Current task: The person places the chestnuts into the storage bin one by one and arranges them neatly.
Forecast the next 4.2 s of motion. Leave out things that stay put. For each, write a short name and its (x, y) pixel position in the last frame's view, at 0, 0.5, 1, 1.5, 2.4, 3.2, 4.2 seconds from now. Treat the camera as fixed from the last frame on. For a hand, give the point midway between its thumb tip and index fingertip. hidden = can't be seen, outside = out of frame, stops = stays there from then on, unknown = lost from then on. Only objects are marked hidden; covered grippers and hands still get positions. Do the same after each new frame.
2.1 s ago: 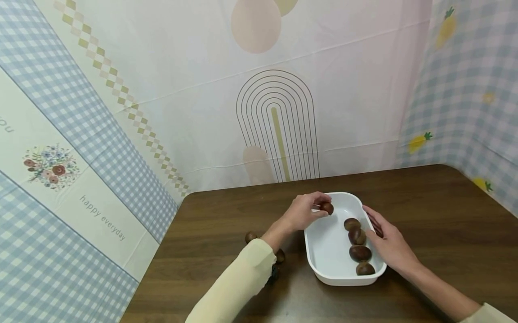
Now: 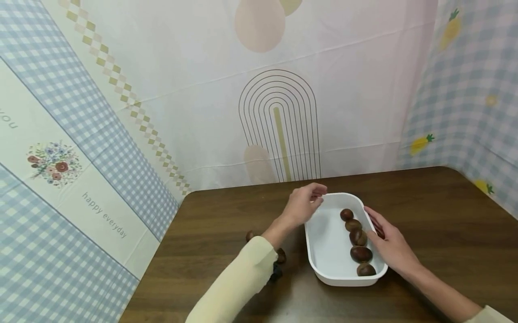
large brown chestnut: (245, 257) (245, 257) (245, 257) (245, 257) (245, 256) (273, 228) (343, 257)
left hand: (326, 194) (286, 201) (259, 227) (251, 248) (250, 252) (278, 226) (350, 255)

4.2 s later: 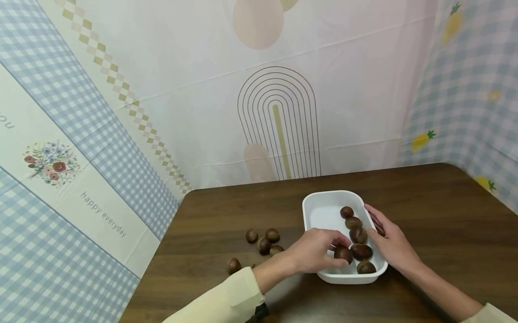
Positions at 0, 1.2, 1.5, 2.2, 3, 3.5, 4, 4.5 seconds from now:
left hand: (350, 254) (353, 250) (335, 232) (291, 216) (268, 237) (268, 242) (268, 245) (269, 239)

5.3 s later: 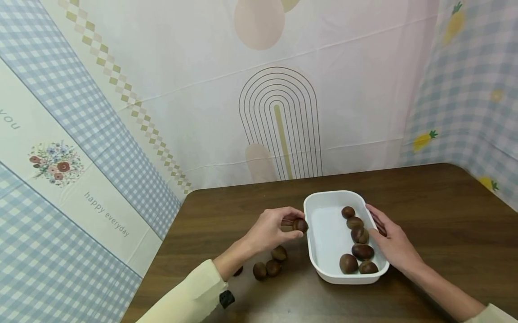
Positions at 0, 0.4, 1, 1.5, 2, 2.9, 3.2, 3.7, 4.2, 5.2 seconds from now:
oval brown chestnut: (300, 225) (321, 229) (337, 237) (343, 244) stops
left hand: (306, 226) (327, 229) (343, 236) (350, 240) (348, 237) (304, 203) (290, 204) (267, 214) (259, 227) (257, 224)

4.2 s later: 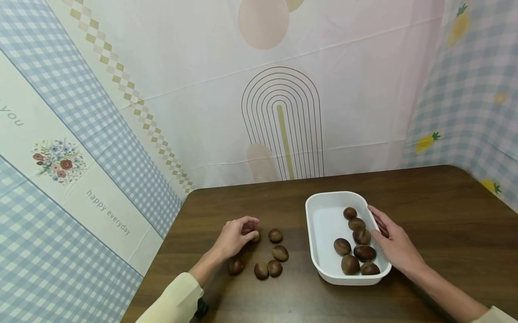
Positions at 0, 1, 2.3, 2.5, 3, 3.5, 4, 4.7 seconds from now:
round dark brown chestnut: (254, 236) (254, 227) (316, 213) (323, 216) (337, 228) (341, 228) (345, 234) (344, 234)
left hand: (261, 227) (259, 224) (321, 211) (329, 214) (343, 226) (348, 228) (351, 227) (324, 203)

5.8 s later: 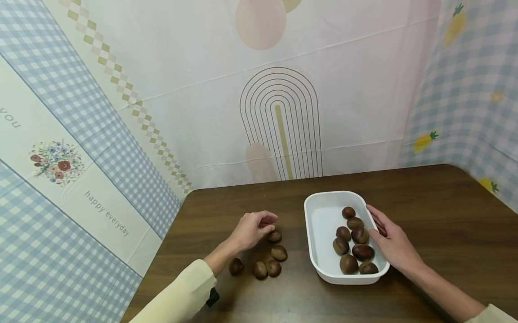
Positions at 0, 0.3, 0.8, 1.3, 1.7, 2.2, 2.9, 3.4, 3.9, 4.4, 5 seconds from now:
small brown chestnut: (274, 236) (274, 236) (275, 236) (275, 235) (275, 228) (277, 212) (309, 201) (333, 207) (338, 213) (341, 218) (340, 221)
left hand: (278, 223) (278, 228) (278, 233) (278, 233) (277, 226) (281, 211) (312, 200) (335, 206) (339, 212) (344, 216) (345, 215)

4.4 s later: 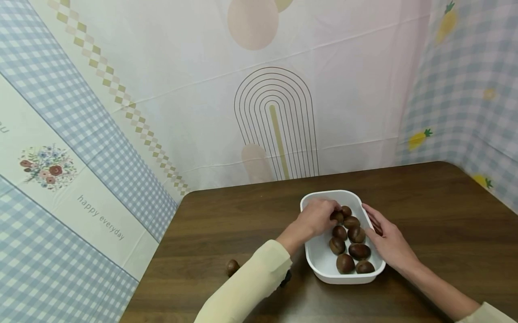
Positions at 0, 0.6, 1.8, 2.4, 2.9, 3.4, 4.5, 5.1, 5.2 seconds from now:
oval light brown chestnut: (276, 254) (276, 254) (276, 254) (276, 254) (276, 254) (276, 253) (283, 259) stops
left hand: (340, 215) (341, 214) (296, 204) (280, 234) (280, 247) (280, 248) (284, 249) (290, 256) (289, 254)

